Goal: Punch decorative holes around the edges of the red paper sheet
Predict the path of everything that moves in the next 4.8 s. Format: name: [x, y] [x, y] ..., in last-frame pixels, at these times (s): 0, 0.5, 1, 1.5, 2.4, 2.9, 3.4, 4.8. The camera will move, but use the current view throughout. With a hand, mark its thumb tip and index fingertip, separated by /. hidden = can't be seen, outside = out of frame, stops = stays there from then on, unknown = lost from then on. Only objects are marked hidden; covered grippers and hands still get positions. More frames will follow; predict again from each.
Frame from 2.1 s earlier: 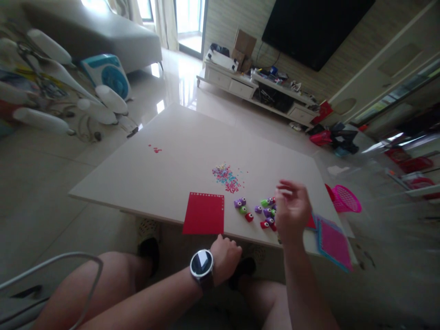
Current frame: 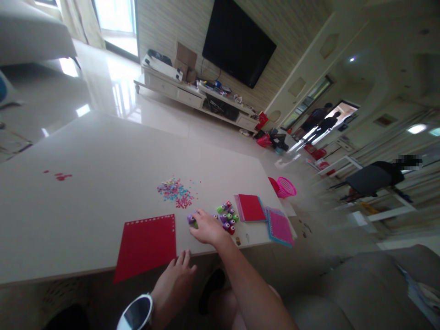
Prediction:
left hand: [185, 281]/[195, 267] [184, 281]/[194, 267] [184, 280]/[195, 268] [183, 280]/[194, 268] [183, 279]/[194, 268] [183, 279]/[194, 268] [183, 280]/[195, 267] [188, 283]/[190, 274]
right hand: [190, 229]/[191, 217] [188, 232]/[188, 221] [188, 233]/[187, 222] [187, 233]/[188, 223] [188, 231]/[189, 226] [189, 230]/[189, 226] [189, 233]/[186, 229] [190, 229]/[189, 227]

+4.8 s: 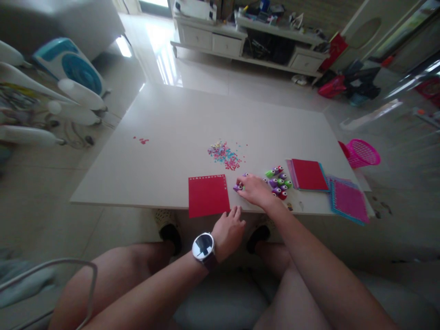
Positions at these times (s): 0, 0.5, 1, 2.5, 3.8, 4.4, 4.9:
red paper sheet with punched edges: [208, 195] [208, 195] [208, 195] [218, 194] stops
left hand: [241, 231]/[242, 224] [241, 230]/[242, 224] [241, 227]/[243, 224] [224, 207]/[230, 208] [225, 208]/[230, 209] [227, 211]/[230, 207] [222, 211]/[228, 200]

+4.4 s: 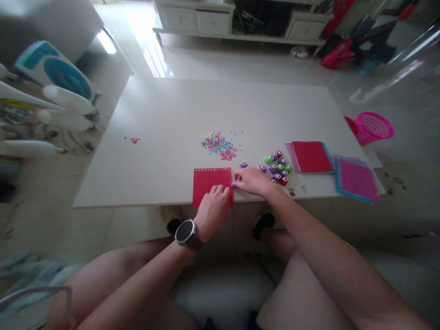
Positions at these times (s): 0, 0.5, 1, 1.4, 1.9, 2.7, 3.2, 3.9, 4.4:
purple craft punch: [234, 183] [234, 184] [231, 185] [233, 184] [233, 184] [244, 181] hidden hidden hidden
left hand: [226, 202]/[229, 198] [221, 203]/[227, 191] [222, 203]/[228, 190] [220, 203]/[230, 182] [222, 201]/[227, 181] [224, 205]/[225, 186] [224, 204]/[222, 186] stops
right hand: [233, 184]/[235, 182] [233, 183]/[234, 184] [231, 183]/[233, 184] [234, 182]/[234, 182] [234, 183]/[236, 181] [246, 178]/[238, 178] [242, 180]/[233, 181] [240, 181]/[231, 178] [244, 179]/[235, 181]

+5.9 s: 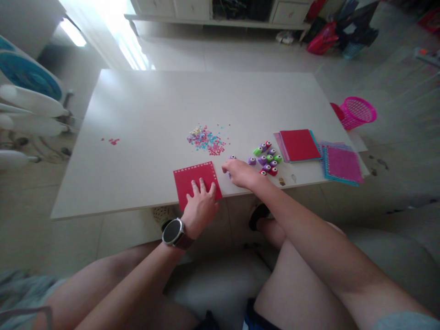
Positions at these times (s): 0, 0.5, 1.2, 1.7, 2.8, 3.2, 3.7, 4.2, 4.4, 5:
right hand: [231, 173]/[224, 175] [229, 174]/[221, 176] [229, 173]/[222, 176] [228, 173]/[223, 176] [232, 171]/[224, 173] [236, 168]/[228, 171] [236, 165]/[229, 166] [256, 158]/[252, 156] [257, 161]/[254, 160] [259, 164]/[254, 161]

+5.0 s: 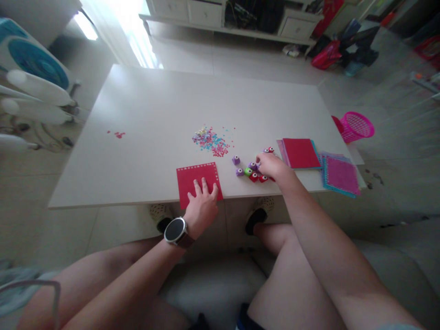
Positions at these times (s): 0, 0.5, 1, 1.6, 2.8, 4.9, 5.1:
purple craft punch: hidden [258, 163] [235, 163] [227, 177] [223, 181] [223, 178] [226, 174]
left hand: [214, 205]/[214, 184] [214, 205]/[215, 184] [208, 197]/[215, 183] [210, 195]/[213, 187] [216, 197]/[218, 184] [213, 201]/[220, 179] [214, 200]/[221, 181]
right hand: [261, 168]/[256, 165] [260, 169]/[256, 167] [240, 167]/[232, 166] [229, 179]/[224, 179] [227, 183]/[220, 183] [223, 177]/[227, 177] [226, 178]/[224, 174]

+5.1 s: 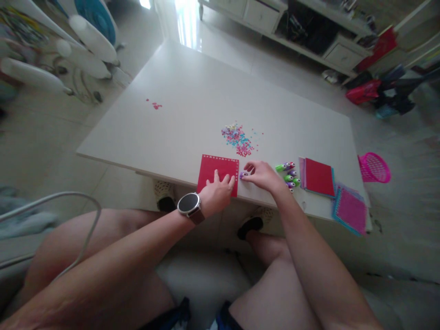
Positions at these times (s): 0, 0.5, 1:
right hand: [243, 178]/[242, 173] [252, 174]/[248, 174] [251, 175]/[243, 175]

